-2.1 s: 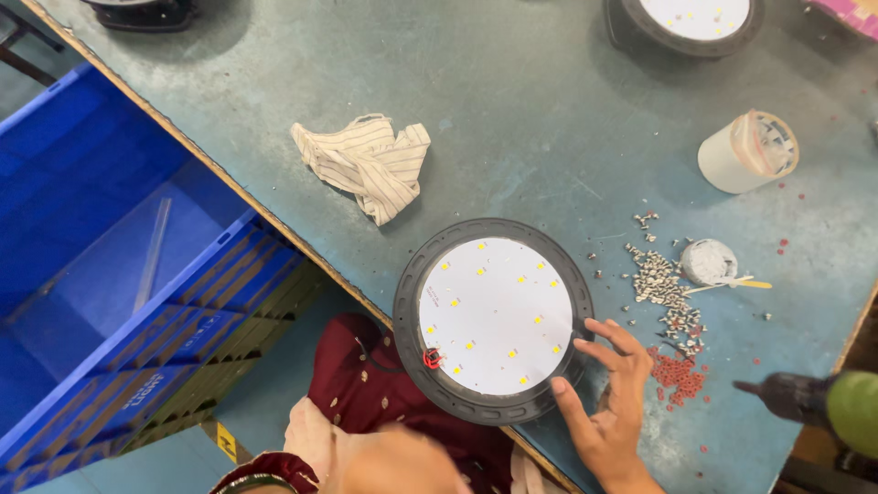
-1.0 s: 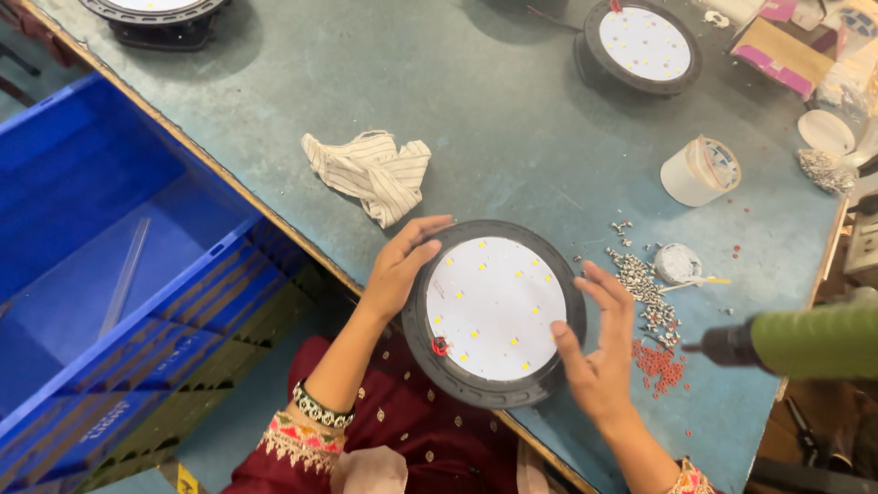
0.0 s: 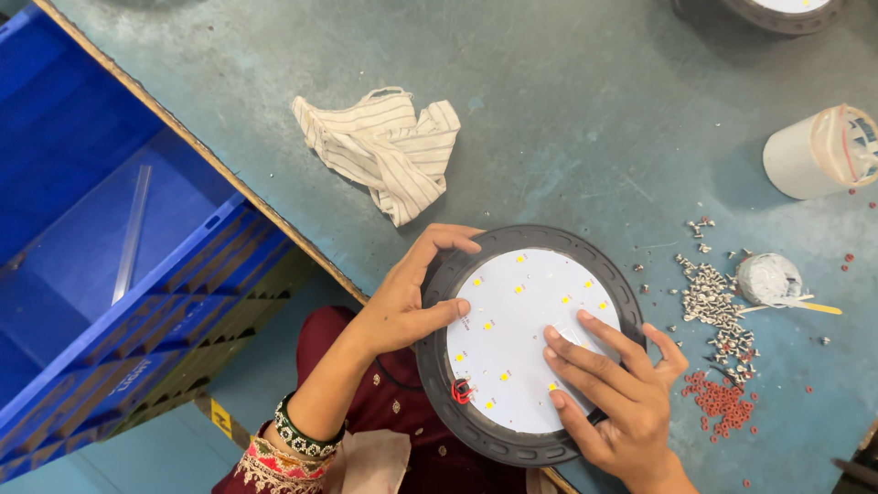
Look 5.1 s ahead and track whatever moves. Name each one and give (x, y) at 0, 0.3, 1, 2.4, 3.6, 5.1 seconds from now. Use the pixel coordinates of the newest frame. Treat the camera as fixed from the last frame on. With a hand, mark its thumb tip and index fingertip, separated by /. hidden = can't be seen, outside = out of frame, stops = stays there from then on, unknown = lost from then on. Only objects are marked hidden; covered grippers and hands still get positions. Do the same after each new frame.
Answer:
round black LED light fixture: (530, 344) (528, 343) (530, 344) (530, 343) (542, 262) (542, 262)
left hand: (464, 309)/(474, 252) (462, 307)/(472, 255) (464, 311)/(475, 258) outside (687, 433)/(716, 408) (690, 386)/(691, 377)
right hand: (555, 387)/(551, 354) (559, 378)/(548, 356) (565, 378)/(550, 359) (785, 381)/(797, 363) (752, 354)/(768, 338) (702, 401)/(710, 392)

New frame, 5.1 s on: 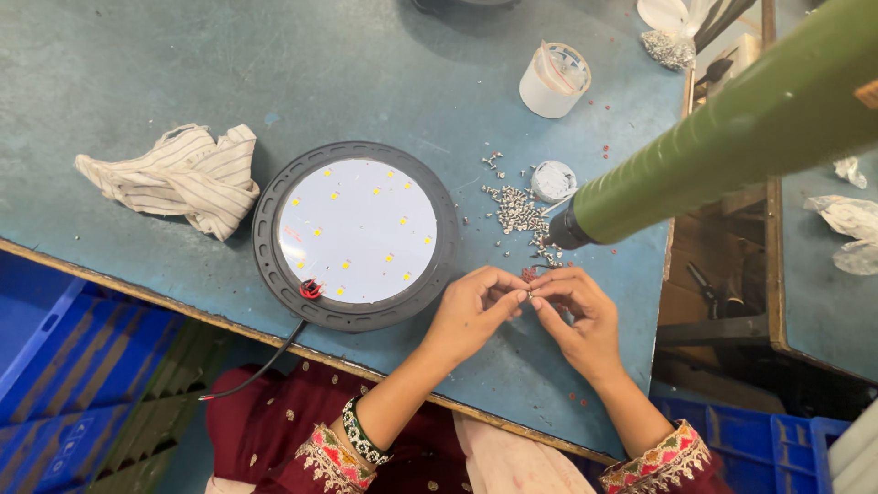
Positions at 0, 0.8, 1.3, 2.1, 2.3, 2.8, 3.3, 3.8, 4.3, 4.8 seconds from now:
small screw with red washer: (530, 291) (528, 290) (541, 285) (406, 246) stops
small screw with red washer: hidden hidden hidden hidden hidden hidden hidden (567, 239) (404, 231) (405, 232)
right hand: (535, 303)/(536, 294) (540, 297)/(541, 285) (540, 285)/(548, 275) (541, 241)/(542, 224) (574, 260)/(580, 246) (564, 261)/(569, 254) (568, 262)/(572, 253) (567, 246)/(573, 231) (409, 240)/(406, 229) (546, 224)/(546, 214)

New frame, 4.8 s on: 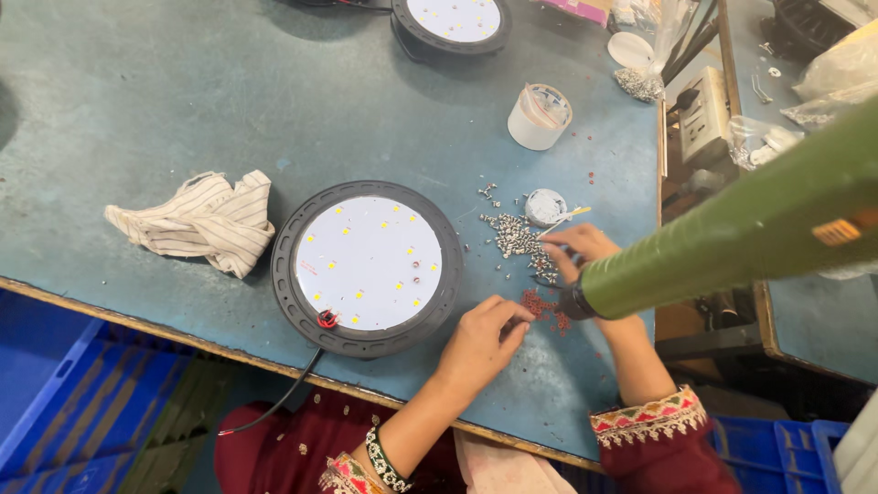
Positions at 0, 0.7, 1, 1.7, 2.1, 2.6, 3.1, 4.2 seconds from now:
small screw with red washer: hidden (524, 265) (521, 302) (511, 302) (511, 296) (524, 267) (416, 284) (424, 274)
left hand: (525, 327)/(527, 316) (520, 321)/(522, 311) (507, 305)/(508, 300) (505, 303)/(508, 298) (504, 302)/(508, 297) (504, 304)/(507, 296) (519, 324)/(514, 314) (524, 328)/(525, 321)
right hand: (541, 248)/(540, 239) (529, 271)/(527, 263) (532, 305)/(534, 295) (519, 300)/(523, 290) (516, 298)/(517, 287) (524, 271)/(528, 261) (424, 282)/(424, 274) (459, 244)/(456, 229)

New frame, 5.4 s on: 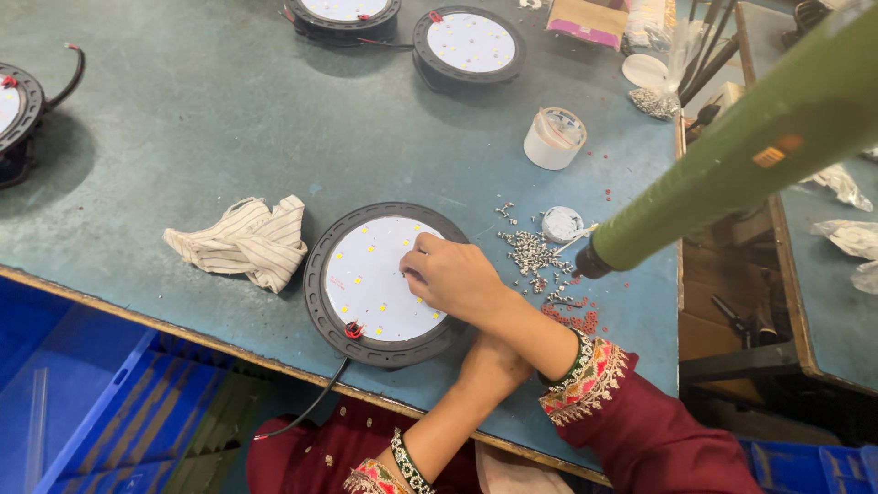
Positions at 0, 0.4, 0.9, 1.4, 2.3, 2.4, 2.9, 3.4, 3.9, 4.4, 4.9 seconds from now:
small screw with red washer: hidden hidden hidden (531, 273) (545, 312) (543, 311) (537, 317) (531, 318) (531, 317) (538, 308) (425, 329)
left hand: (536, 341)/(537, 317) (534, 335)/(536, 328) (533, 336)/(538, 328) (530, 328)/(533, 320) (524, 323)/(526, 314) (524, 323)/(525, 317) (524, 324)/(526, 315) (524, 323)/(526, 314) (523, 322)/(530, 311) (525, 326)/(534, 302) (535, 336)/(530, 310)
right hand: (407, 279)/(406, 270) (471, 245)/(465, 235) (516, 259)/(514, 244) (533, 278)/(537, 272) (558, 315)/(558, 306) (553, 317)/(553, 311) (550, 315)/(549, 313) (544, 328)/(539, 319) (541, 322)/(538, 314) (547, 314)/(550, 303) (441, 331)/(436, 322)

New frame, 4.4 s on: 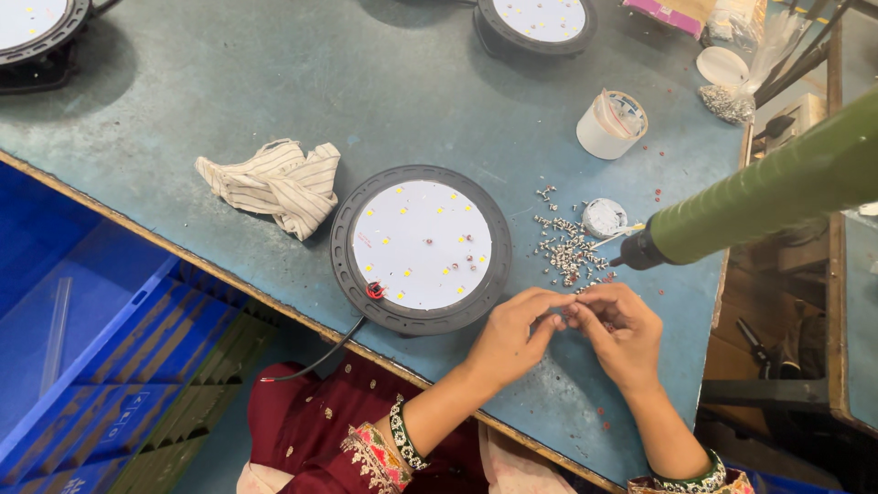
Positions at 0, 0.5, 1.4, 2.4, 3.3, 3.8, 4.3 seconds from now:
small screw with red washer: (572, 301) (455, 303) (435, 245) stops
small screw with red washer: hidden hidden hidden hidden (564, 264) (566, 263) (573, 286)
left hand: (557, 317)/(571, 294) (561, 329)/(561, 301) (566, 327)/(568, 320) (582, 322)/(577, 313) (554, 303)/(554, 296) (567, 312)/(566, 303) (562, 301)/(563, 292)
right hand: (578, 308)/(584, 298) (471, 308)/(469, 297) (575, 273)/(578, 261) (578, 275)/(575, 257) (575, 267)/(570, 259) (572, 266)/(574, 262) (579, 287)/(576, 282)

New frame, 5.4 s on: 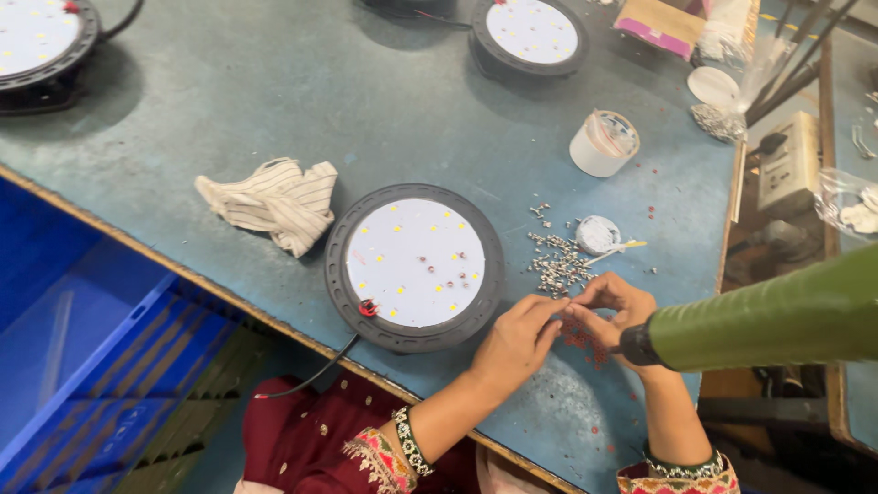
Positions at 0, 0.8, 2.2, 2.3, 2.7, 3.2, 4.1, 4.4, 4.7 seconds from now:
round black LED light fixture: (414, 266) (414, 266) (454, 330) stops
small screw with red washer: (568, 305) (327, 216) (412, 372) (418, 373) (448, 378) (434, 367) (449, 370) hidden hidden
left hand: (556, 326)/(565, 300) (329, 225)/(327, 215) (405, 382)/(405, 366) (411, 381)/(410, 367) (442, 384)/(443, 370) (428, 375)/(426, 363) (444, 377)/(440, 362) (443, 381)/(447, 371) (440, 381)/(445, 363)
right hand: (573, 307)/(584, 300) (426, 379)/(424, 343) (498, 414)/(470, 389) (501, 415)/(470, 389) (501, 412)/(471, 388) (493, 409)/(472, 388) (491, 410)/(470, 389) (502, 447)/(485, 406) (679, 396)/(736, 329)

